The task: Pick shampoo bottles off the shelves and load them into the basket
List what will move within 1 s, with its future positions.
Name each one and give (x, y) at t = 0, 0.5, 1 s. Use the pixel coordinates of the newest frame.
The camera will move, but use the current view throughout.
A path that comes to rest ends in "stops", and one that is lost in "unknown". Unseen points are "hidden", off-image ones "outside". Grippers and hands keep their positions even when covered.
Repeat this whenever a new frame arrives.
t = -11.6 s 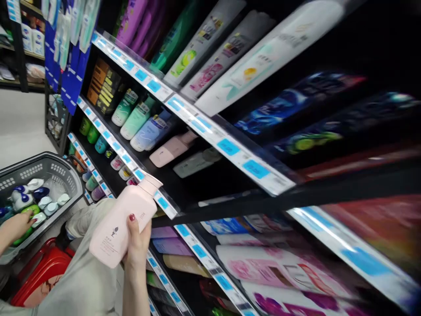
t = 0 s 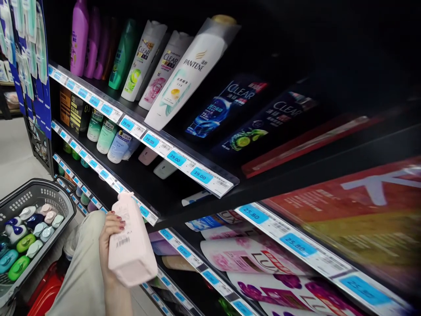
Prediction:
pale pink pump bottle: hidden (112, 232) (29, 291)

